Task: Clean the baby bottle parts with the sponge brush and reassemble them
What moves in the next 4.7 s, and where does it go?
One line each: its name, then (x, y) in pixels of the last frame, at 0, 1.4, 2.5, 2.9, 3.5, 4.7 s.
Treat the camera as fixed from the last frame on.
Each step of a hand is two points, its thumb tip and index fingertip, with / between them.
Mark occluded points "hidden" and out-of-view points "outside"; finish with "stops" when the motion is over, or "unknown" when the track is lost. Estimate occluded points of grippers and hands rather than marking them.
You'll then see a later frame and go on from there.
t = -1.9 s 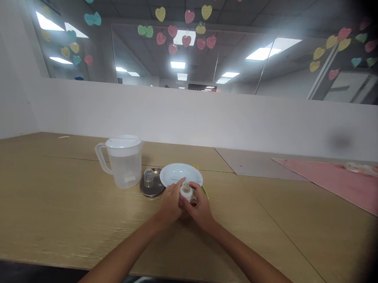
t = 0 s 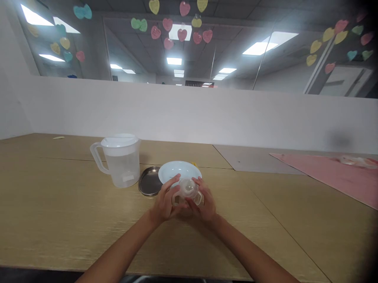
clear dome bottle cap: (188, 187) (189, 187) (189, 187) (189, 187) (189, 187) (197, 183)
left hand: (185, 205)/(180, 187) (185, 194)/(188, 187) (185, 194)/(185, 191) (186, 195)/(188, 189) (187, 197)/(187, 186) (190, 205)/(187, 190)
right hand: (189, 198)/(198, 186) (189, 196)/(191, 180) (189, 196)/(191, 180) (189, 196)/(191, 180) (188, 197)/(190, 180) (193, 190)/(197, 174)

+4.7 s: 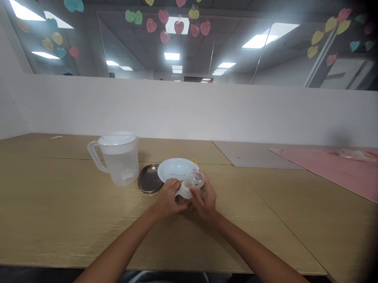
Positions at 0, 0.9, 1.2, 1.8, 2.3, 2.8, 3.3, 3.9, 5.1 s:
clear dome bottle cap: (196, 180) (176, 172) stops
white screw collar ring: (187, 187) (187, 187) (187, 187) (188, 188) (189, 189) (188, 188) (194, 182) (206, 166) (203, 167)
silicone bottle nipple: (188, 182) (187, 183) (187, 184) (188, 184) (189, 186) (188, 184) (195, 178) (209, 162) (206, 165)
right hand: (192, 186)/(197, 171) (197, 178)/(194, 172) (198, 176)/(192, 178) (187, 191)/(186, 183) (202, 180)/(196, 176) (203, 180)/(202, 168) (191, 186)/(192, 176) (203, 169)/(208, 160) (199, 170)/(202, 161)

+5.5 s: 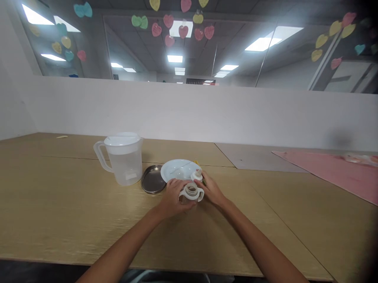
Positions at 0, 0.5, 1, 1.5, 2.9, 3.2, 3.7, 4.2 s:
white screw collar ring: (197, 176) (199, 171) (197, 176) (189, 193) (180, 181) stops
silicone bottle nipple: (198, 173) (202, 172) (204, 186) hidden hidden hidden hidden hidden
left hand: (196, 203)/(193, 183) (186, 190)/(183, 174) (184, 192)/(187, 183) (187, 201)/(191, 204) (177, 180)/(174, 179) (167, 172)/(162, 163) (141, 165)/(113, 161) (119, 165)/(103, 162)
right hand: (195, 179)/(195, 173) (197, 176)/(201, 168) (197, 183)/(196, 183) (191, 200)/(190, 201) (197, 178)/(196, 169) (197, 178)/(196, 169) (198, 180)/(188, 182) (195, 181)/(186, 182)

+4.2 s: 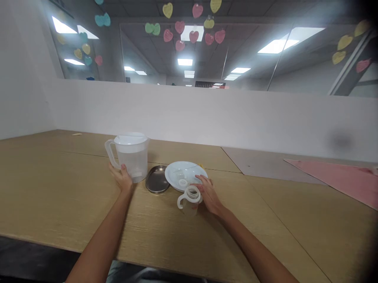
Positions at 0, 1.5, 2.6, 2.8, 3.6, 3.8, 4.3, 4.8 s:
translucent plastic pitcher: (132, 156) (158, 156) (137, 148) (133, 151) (135, 154) (135, 154) (138, 154) (138, 154)
yellow sponge brush with green handle: (209, 183) (209, 183) (209, 183) (209, 183) (209, 183) (209, 183) (213, 176) (218, 173)
left hand: (126, 163)/(112, 160) (156, 173)/(139, 153) (144, 165)/(122, 156) (140, 164)/(121, 160) (143, 165)/(124, 162) (143, 165)/(123, 162) (149, 165)/(142, 157) (160, 171)/(162, 170)
right hand: (199, 184)/(190, 185) (189, 203)/(191, 184) (190, 202)/(190, 185) (190, 202)/(190, 185) (202, 191)/(198, 180) (215, 178)/(214, 172) (211, 186)/(210, 178) (214, 180)/(217, 176)

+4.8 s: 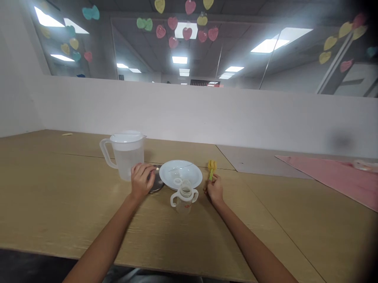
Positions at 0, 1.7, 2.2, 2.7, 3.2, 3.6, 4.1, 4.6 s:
bottle straw with disc and weighted tip: hidden hidden hidden hidden (184, 150) (185, 149) (162, 158) hidden
yellow sponge brush with green handle: (211, 171) (211, 169) (212, 168) (206, 165) (200, 163) (185, 172) (201, 163) (199, 164)
left hand: (153, 171)/(156, 170) (181, 174)/(184, 175) (181, 183)/(185, 185) (185, 175)/(186, 175) (184, 152)/(184, 152) (186, 151)/(182, 151) (161, 158)/(161, 158) (159, 168)/(159, 166)

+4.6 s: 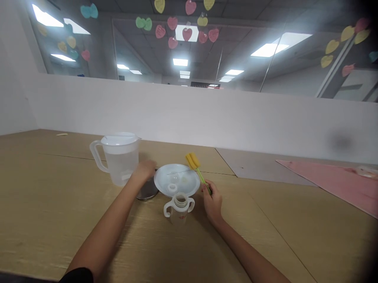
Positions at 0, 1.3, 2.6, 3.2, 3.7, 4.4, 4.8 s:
clear dome bottle cap: (175, 179) (175, 179) (175, 179) (175, 179) (177, 175) (178, 159) (178, 161)
silicone bottle nipple: (185, 182) (182, 167) (163, 160) hidden hidden hidden hidden
yellow sponge brush with green handle: (197, 169) (196, 169) (193, 170) (194, 169) (195, 169) (192, 171) (188, 177)
left hand: (154, 172)/(154, 170) (182, 161)/(182, 164) (161, 157)/(160, 157) (177, 177)/(172, 178) (178, 180)/(178, 178) (176, 152)/(178, 153) (185, 155)/(184, 161)
right hand: (205, 183)/(202, 181) (204, 184)/(202, 181) (202, 186)/(200, 181) (203, 185)/(201, 181) (203, 185)/(201, 181) (201, 188)/(199, 183) (199, 192)/(195, 185)

